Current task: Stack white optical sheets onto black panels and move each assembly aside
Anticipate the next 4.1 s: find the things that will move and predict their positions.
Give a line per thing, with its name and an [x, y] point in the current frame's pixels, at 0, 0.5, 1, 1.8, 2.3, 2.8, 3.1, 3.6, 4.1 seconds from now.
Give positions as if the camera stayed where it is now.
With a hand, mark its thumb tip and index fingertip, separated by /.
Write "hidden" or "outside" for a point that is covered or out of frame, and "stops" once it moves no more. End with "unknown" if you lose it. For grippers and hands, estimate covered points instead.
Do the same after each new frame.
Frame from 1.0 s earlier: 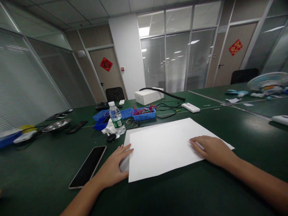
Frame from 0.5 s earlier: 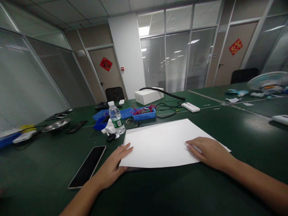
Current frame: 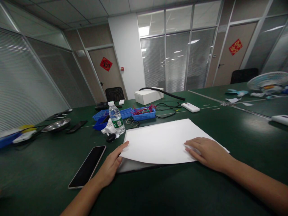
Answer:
black flat display panel: hidden hidden hidden hidden [167, 161] [172, 157] [172, 155] [174, 156] [173, 147]
opaque white sheet: [166, 142] [163, 142] [163, 142] [164, 142] [164, 142] [167, 137] [167, 136] [168, 138] [168, 134]
left hand: [122, 156]/[128, 143] [127, 158]/[129, 145] [133, 171]/[132, 149] [134, 170]/[129, 145] [134, 172]/[128, 145] [133, 171]/[126, 145] [131, 171]/[126, 145] [125, 175]/[124, 145] [120, 154]/[125, 145]
right hand: [189, 150]/[184, 145] [188, 156]/[182, 147] [195, 140]/[197, 134] [197, 138]/[200, 133] [206, 129]/[203, 130] [211, 132]/[206, 122] [209, 134]/[204, 125] [210, 132]/[207, 128] [219, 129]/[221, 121]

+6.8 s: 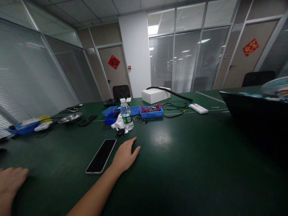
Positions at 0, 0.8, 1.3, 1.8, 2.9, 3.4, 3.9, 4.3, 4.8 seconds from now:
opaque white sheet: hidden hidden hidden [253, 131] [262, 130] [254, 127] [190, 140] [182, 142] [175, 143]
translucent optical film sheet: hidden hidden hidden hidden hidden hidden [250, 130] [250, 130] [261, 132]
left hand: [139, 146]/[136, 138] [139, 147]/[136, 139] [140, 146]/[137, 139] [124, 133]/[130, 137] [143, 149]/[140, 140] [144, 146]/[140, 138] [141, 141]/[138, 138] [141, 148]/[139, 137] [138, 147]/[139, 139]

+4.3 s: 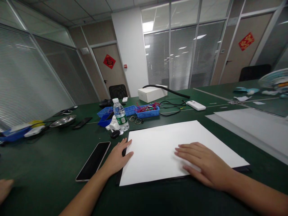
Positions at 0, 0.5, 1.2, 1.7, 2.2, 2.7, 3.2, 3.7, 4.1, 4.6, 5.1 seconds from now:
opaque white sheet: [172, 150] [161, 152] [161, 152] [161, 152] [161, 152] [161, 152] [161, 152] [161, 152] hidden hidden hidden
translucent optical film sheet: [254, 129] [263, 129] [250, 132] [217, 146] [191, 150] [181, 151] [176, 153] [172, 152] [170, 150] stops
translucent optical film sheet: hidden hidden [243, 128] [243, 128] [243, 128] [243, 128] [243, 128] [243, 128] [243, 128] [245, 127] [227, 134]
left hand: [132, 152]/[131, 140] [129, 151]/[132, 142] [129, 151]/[132, 143] [130, 151]/[131, 143] [130, 151]/[131, 142] [129, 150]/[129, 142] [130, 152]/[128, 141] [127, 149]/[129, 141] [128, 149]/[128, 141] stops
right hand: [187, 166]/[176, 155] [222, 127]/[232, 128] [224, 128]/[226, 130] [201, 145]/[200, 145] [185, 161]/[179, 153] [195, 144]/[196, 145] [189, 153]/[184, 146] [190, 153]/[182, 139] [192, 147]/[186, 140] [221, 126]/[234, 125] unknown

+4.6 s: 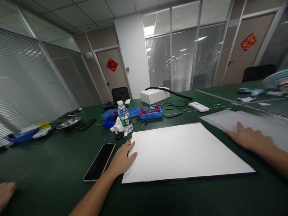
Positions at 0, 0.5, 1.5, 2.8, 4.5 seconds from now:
translucent optical film sheet: [250, 129] [232, 136] [192, 152] [178, 151] [176, 151]
translucent optical film sheet: hidden [259, 127] [259, 127] [259, 127] [252, 130]

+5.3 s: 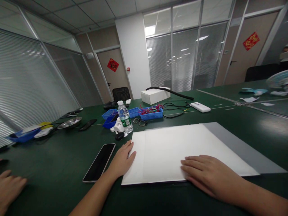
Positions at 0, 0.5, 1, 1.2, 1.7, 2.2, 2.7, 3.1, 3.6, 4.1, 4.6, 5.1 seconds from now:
black flat display panel: hidden hidden hidden hidden hidden hidden hidden hidden hidden hidden [181, 178] [180, 167]
translucent optical film sheet: [198, 151] [194, 151] [180, 154] [180, 154] [181, 153] [178, 152] [177, 152] [177, 152] [177, 152] [177, 152] [178, 150] [178, 143]
left hand: [136, 152]/[133, 143] [136, 152]/[134, 143] [136, 152]/[133, 142] [136, 152]/[134, 142] [136, 152]/[134, 142] [133, 149]/[134, 142] [134, 149]/[134, 142] [135, 152]/[133, 142] [136, 151]/[133, 142] [136, 151]/[134, 142] [132, 146]/[133, 142] [134, 154]/[134, 140]
right hand: [191, 175]/[181, 170] [205, 142]/[206, 141] [196, 154]/[194, 150] [196, 155]/[194, 151] [196, 158]/[193, 150] [196, 164]/[189, 148] [198, 152]/[195, 142] [201, 148]/[205, 138] [201, 188]/[181, 159] [198, 183]/[189, 177] [212, 197]/[197, 189] [216, 180]/[204, 179]

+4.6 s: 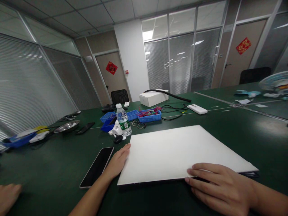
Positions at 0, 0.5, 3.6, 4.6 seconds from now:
black flat display panel: [178, 181] [178, 169] hidden [175, 155]
translucent optical film sheet: [176, 152] [175, 146] [243, 126] [243, 126]
left hand: [130, 150]/[131, 145] [132, 158]/[132, 144] [125, 150]/[128, 148] [136, 159]/[138, 148]
right hand: [207, 198]/[193, 191] [211, 182]/[200, 181] unknown

